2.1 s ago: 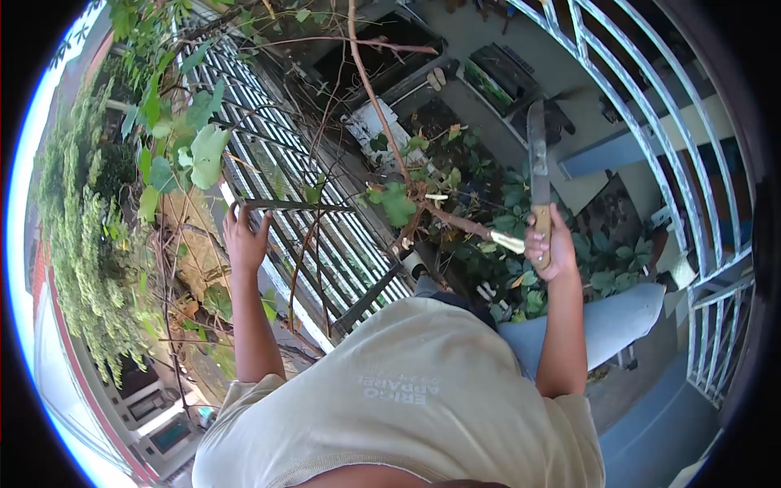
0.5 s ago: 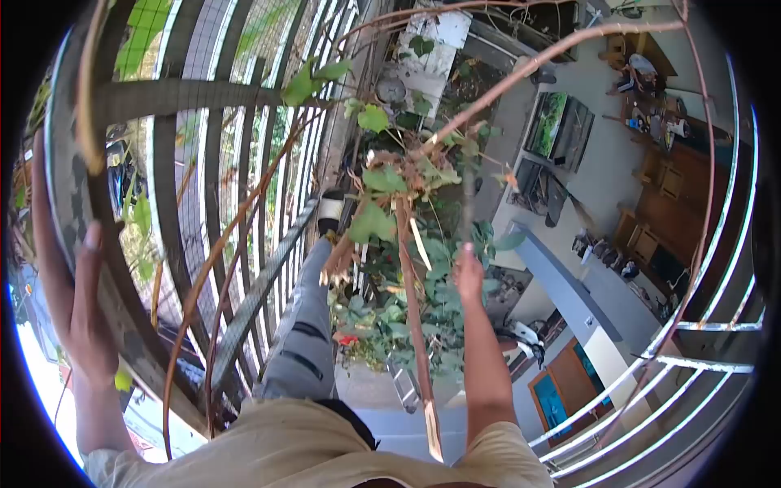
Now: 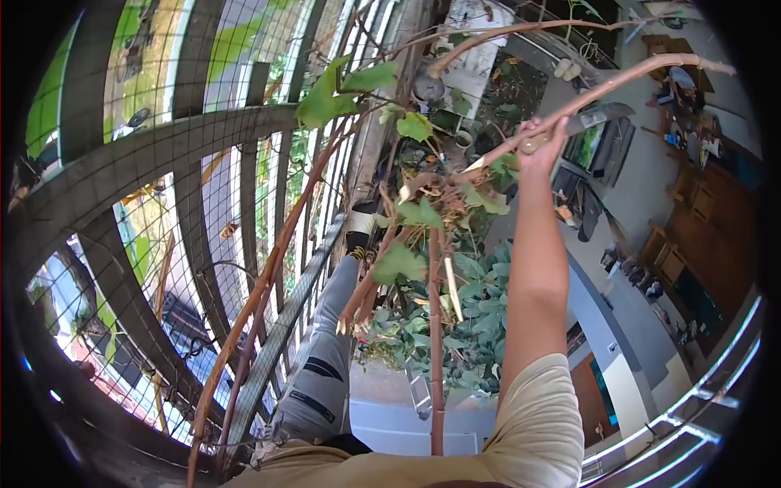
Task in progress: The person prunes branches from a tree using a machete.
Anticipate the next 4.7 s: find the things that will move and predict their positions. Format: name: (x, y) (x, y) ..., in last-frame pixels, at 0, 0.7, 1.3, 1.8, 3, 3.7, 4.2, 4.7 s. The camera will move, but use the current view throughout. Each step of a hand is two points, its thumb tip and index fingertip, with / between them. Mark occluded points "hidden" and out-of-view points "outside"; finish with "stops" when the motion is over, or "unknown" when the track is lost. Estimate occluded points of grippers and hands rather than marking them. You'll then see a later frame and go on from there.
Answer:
machete with wooden handle: (576, 124) (577, 193) (597, 166) hidden hidden hidden hidden hidden
long thick curved branch: (588, 95) (705, 144) hidden hidden hidden hidden hidden hidden
right hand: (567, 122)/(547, 120) (539, 185)/(524, 181) (532, 191)/(515, 191) outside unknown

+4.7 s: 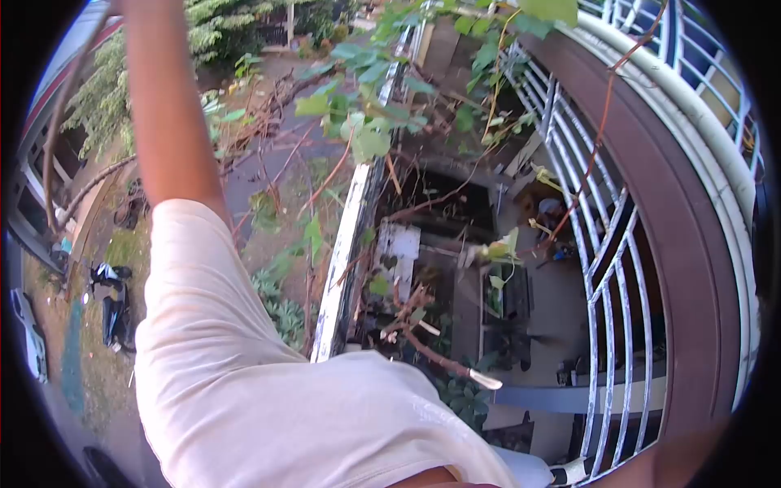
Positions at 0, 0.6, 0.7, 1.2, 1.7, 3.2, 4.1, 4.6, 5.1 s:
machete with wooden handle: (636, 305) (625, 354) (618, 363) (636, 439) (608, 471) (612, 454) (434, 288) (420, 231) (391, 257)
long thick curved branch: (63, 85) (76, 325) (238, 403) hidden hidden hidden hidden hidden hidden
bunch of thin leafy vine stems: (339, 274) (339, 274) (339, 274) (339, 274) (339, 274) (382, 234) (355, 203) (331, 198) (328, 198)

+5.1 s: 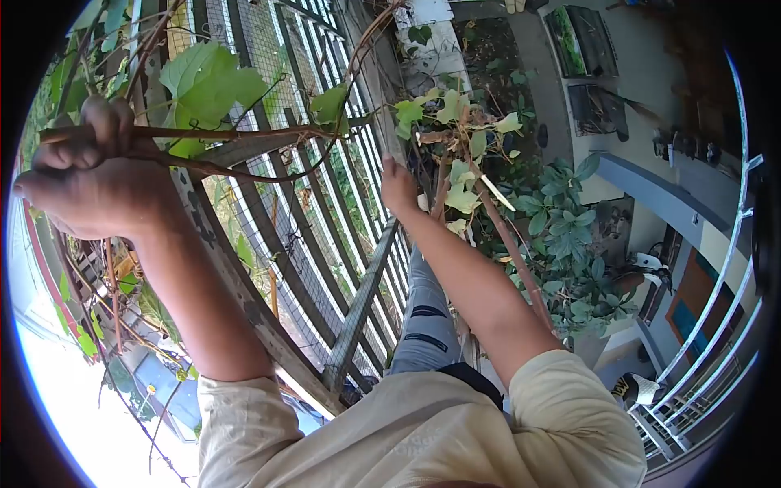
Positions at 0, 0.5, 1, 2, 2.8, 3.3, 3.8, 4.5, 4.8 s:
machete with wooden handle: (388, 128) (384, 122) (396, 214) (335, 193) (345, 158) (357, 147) (392, 178) (400, 218) (424, 219)
bunch of thin leafy vine stems: (214, 139) (212, 137) (211, 130) (236, 101) (225, 114) (218, 147) (205, 159) (239, 112) (240, 98)
left hand: (33, 178)/(80, 167) (45, 146)/(68, 159) (45, 131)/(92, 107) (44, 153)/(91, 156) unknown
right hand: (387, 155)/(385, 167) (386, 146)/(382, 169) (393, 228)/(394, 247) (333, 223)/(337, 220) (348, 180)/(355, 194) (357, 168)/(361, 179) (397, 205)/(397, 215) (406, 248)/(404, 267) (438, 265)/(439, 281)

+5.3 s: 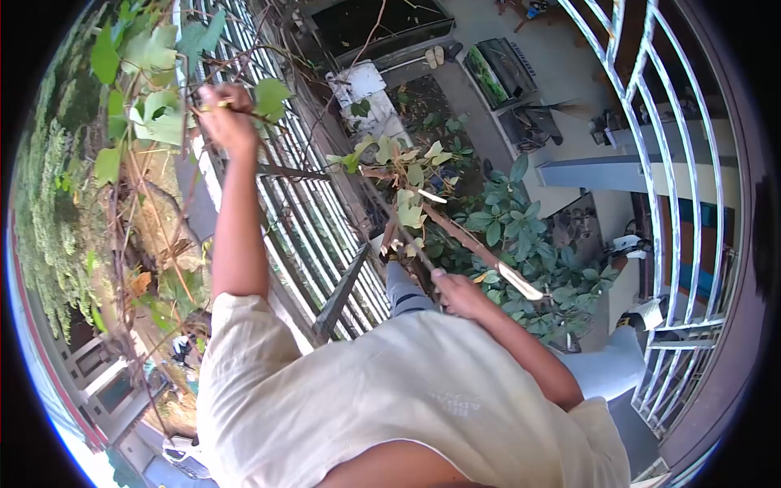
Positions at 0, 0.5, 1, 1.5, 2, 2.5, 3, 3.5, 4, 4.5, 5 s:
machete with wooden handle: (412, 242) (444, 249) (397, 278) (328, 209) (321, 188) (374, 278) (329, 218) (300, 165) (285, 135) (308, 182) (335, 201)
bunch of thin leafy vine stems: (254, 116) (370, 131) (299, 195) (300, 203) (306, 201) (305, 199) (371, 220) (349, 186) (323, 173) (346, 183) (348, 192)
left hand: (199, 90)/(232, 108) (426, 107)/(416, 130) (384, 150)/(391, 158) (378, 160)/(386, 168) (380, 161)/(389, 178) (387, 163)/(403, 174) (469, 241)/(463, 253) (450, 205)/(442, 221) (417, 184)/(421, 203) (441, 211)/(433, 227) (437, 219)/(433, 234)
right hand: (438, 271)/(441, 293) (475, 296)/(471, 318) (419, 299)/(442, 309) (384, 267)/(390, 284) (363, 253)/(366, 271) (374, 273)/(387, 291) (339, 252)/(344, 236) (314, 188)/(319, 201) (286, 154)/(295, 159) (324, 204)/(332, 216) (342, 222)/(356, 221)

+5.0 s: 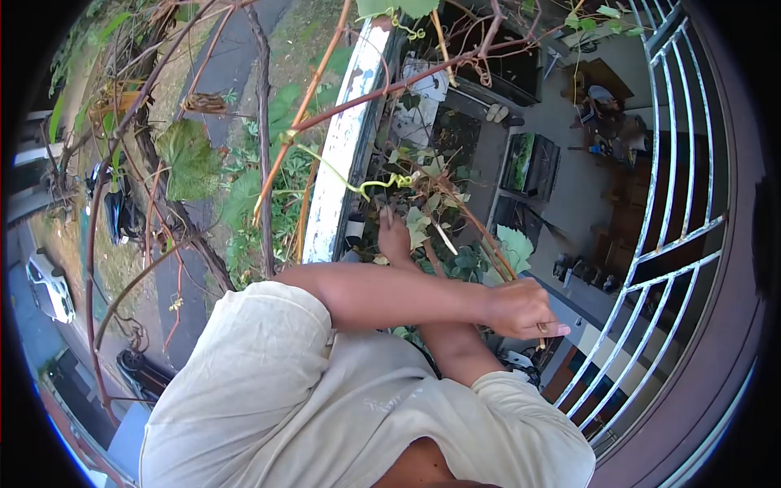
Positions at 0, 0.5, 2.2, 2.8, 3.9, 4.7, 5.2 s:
machete with wooden handle: (390, 189) (386, 196) (387, 154) (378, 204) (389, 179) (394, 197) (378, 217)
bunch of thin leafy vine stems: (488, 242) (478, 244) (479, 239) (483, 248) (499, 257) (477, 259) (475, 242)
left hand: (563, 333)/(531, 327) (553, 342)/(523, 336) (569, 319)/(533, 321) (564, 329)/(530, 328) (565, 339)/(531, 338) (547, 352)/(514, 344) (560, 337)/(524, 331)
right hand: (385, 213)/(391, 220) (381, 216)/(382, 225) (381, 179)/(378, 187) (373, 227)/(385, 225) (394, 209)/(395, 212) (384, 230)/(388, 230) (380, 241)/(389, 229)

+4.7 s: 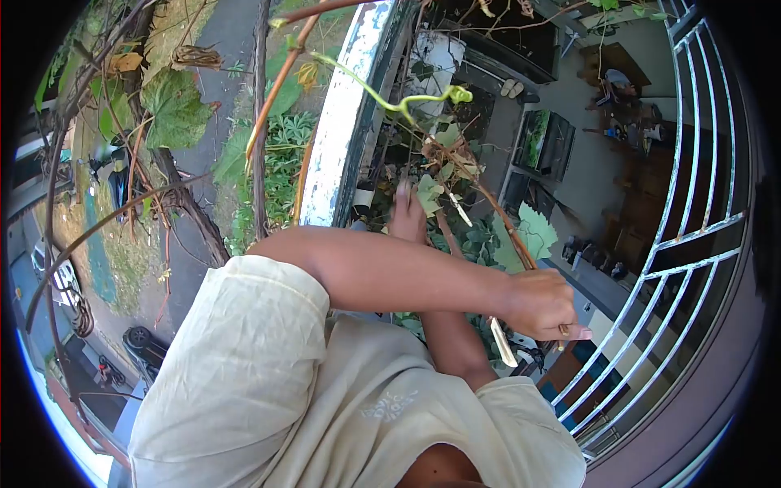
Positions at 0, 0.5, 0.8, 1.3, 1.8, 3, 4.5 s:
machete with wooden handle: (408, 156) (389, 181) (388, 138) (388, 151) (402, 167) (397, 155) (419, 116)
bunch of thin leafy vine stems: (506, 226) (506, 204) (507, 223) (507, 217) (508, 223) (497, 226) (498, 208)
left hand: (582, 339)/(544, 327) (602, 323)/(558, 314) (589, 332)/(549, 322) (588, 335)/(546, 322) (602, 289)/(558, 300) (607, 273)/(560, 290) (593, 317)/(549, 308)
right hand: (397, 192)/(400, 193) (390, 207)/(401, 194) (383, 159)/(384, 173) (390, 165)/(392, 177) (395, 199)/(395, 203) (398, 181)/(386, 195) (400, 151)/(396, 148)

